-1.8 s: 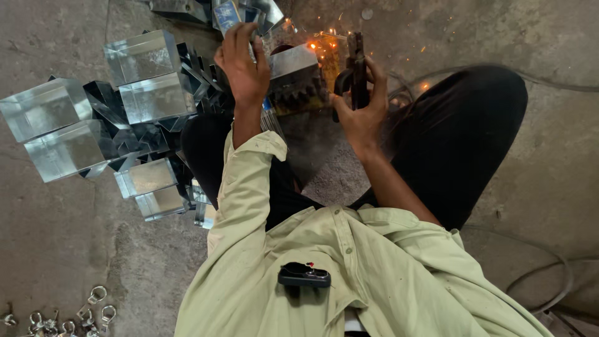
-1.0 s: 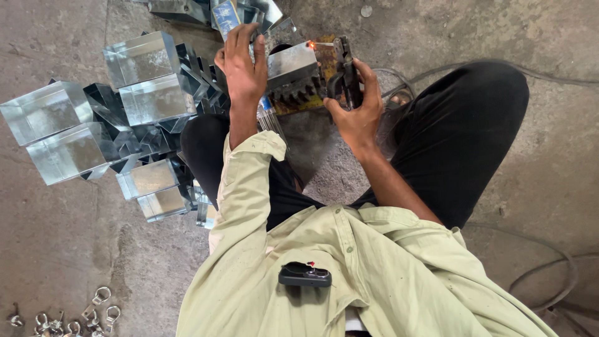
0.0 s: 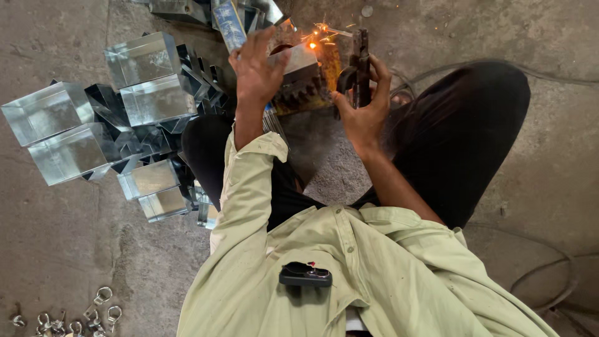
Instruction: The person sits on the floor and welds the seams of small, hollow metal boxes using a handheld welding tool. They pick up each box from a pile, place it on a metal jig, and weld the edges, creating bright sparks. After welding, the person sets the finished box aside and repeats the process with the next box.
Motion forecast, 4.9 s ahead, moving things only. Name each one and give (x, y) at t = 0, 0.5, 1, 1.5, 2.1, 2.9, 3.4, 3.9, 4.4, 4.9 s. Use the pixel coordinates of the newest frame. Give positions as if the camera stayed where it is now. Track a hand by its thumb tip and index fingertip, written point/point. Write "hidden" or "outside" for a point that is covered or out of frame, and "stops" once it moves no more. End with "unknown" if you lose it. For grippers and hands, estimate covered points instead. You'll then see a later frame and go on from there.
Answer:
welding electrode holder: (359, 71) (358, 71) (344, 75) (339, 80) (341, 79) (352, 73) (348, 80) (337, 85) (322, 106) (317, 113)
hollow sheet-metal box: (294, 66) (271, 43) (269, 38) (273, 39) (270, 38) (274, 41) (268, 42) hidden hidden hidden
left hand: (288, 54)/(271, 30) (278, 46)/(261, 44) (266, 41)/(265, 45) (264, 41)/(262, 47) (245, 49)/(246, 48) (245, 47)/(250, 52) (268, 39)/(268, 37) (147, 72)/(150, 67) (188, 209)/(188, 209) (217, 213)/(212, 215)
right hand: (337, 93)/(373, 56) (333, 95)/(370, 58) (325, 99)/(354, 61) (324, 105)/(346, 69) (327, 105)/(346, 70) (332, 98)/(360, 62) (327, 103)/(355, 66) (317, 109)/(345, 74) (308, 125)/(330, 90) (309, 128)/(327, 97)

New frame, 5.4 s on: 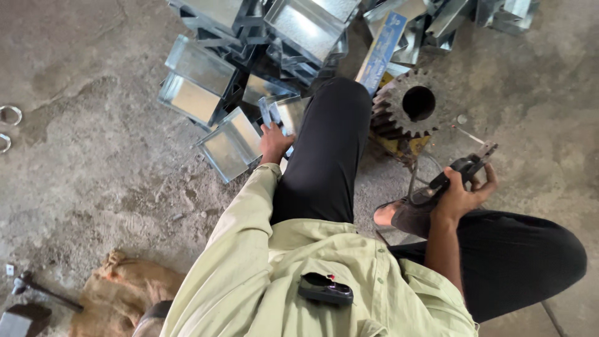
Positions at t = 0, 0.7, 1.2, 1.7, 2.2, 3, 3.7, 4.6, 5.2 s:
welding electrode holder: (463, 170) (475, 192) (508, 177) (524, 177) (523, 179) (518, 178) (519, 178) (523, 181) (525, 182)
hollow sheet-metal box: (285, 117) (331, 6) (474, 109) (475, 110) (484, 109) (480, 111) (481, 112) (481, 112) (470, 108)
left hand: (292, 134)/(273, 124) (307, 45)/(306, 14) (485, 94)/(495, 91) (461, 115)/(489, 100) (462, 98)/(476, 86) (459, 94)/(471, 88) (462, 96)/(472, 92) (461, 95)/(472, 90) (462, 93)/(475, 86)
right hand: (450, 170)/(488, 164) (512, 185)/(488, 180) (481, 168)/(498, 175) (491, 175)/(538, 176) (488, 177)/(536, 176) (486, 178)/(532, 177) (484, 179)/(512, 173) (493, 179)/(530, 177) (482, 177)/(508, 178)

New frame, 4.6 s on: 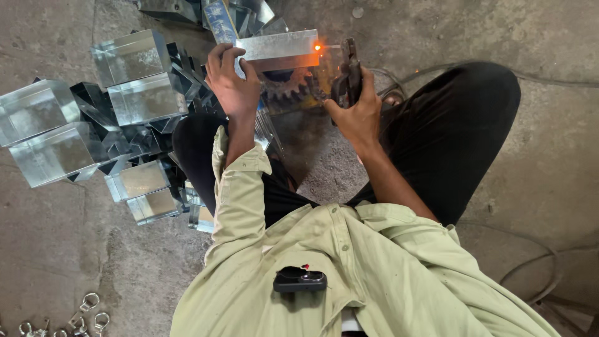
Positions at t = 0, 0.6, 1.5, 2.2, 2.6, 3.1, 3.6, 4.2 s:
welding electrode holder: (351, 75) (356, 72) (363, 69) (355, 75) (351, 76) (353, 76) (346, 75) (345, 81)
hollow sheet-metal box: (278, 51) (276, 51) (274, 51) (278, 37) (280, 46) (286, 48) (279, 51) (283, 55)
left hand: (243, 63)/(242, 53) (243, 60)/(241, 48) (273, 46)/(241, 17) (273, 50)/(284, 23) (276, 54)/(282, 24) (285, 63)/(280, 31) (262, 58)/(258, 39) (261, 57)/(259, 41)
right hand: (329, 99)/(353, 66) (329, 99)/(344, 81) (334, 93)/(362, 66) (327, 98)/(357, 78) (323, 99)/(353, 73) (323, 99)/(356, 69) (315, 99)/(347, 65) (318, 107)/(343, 70)

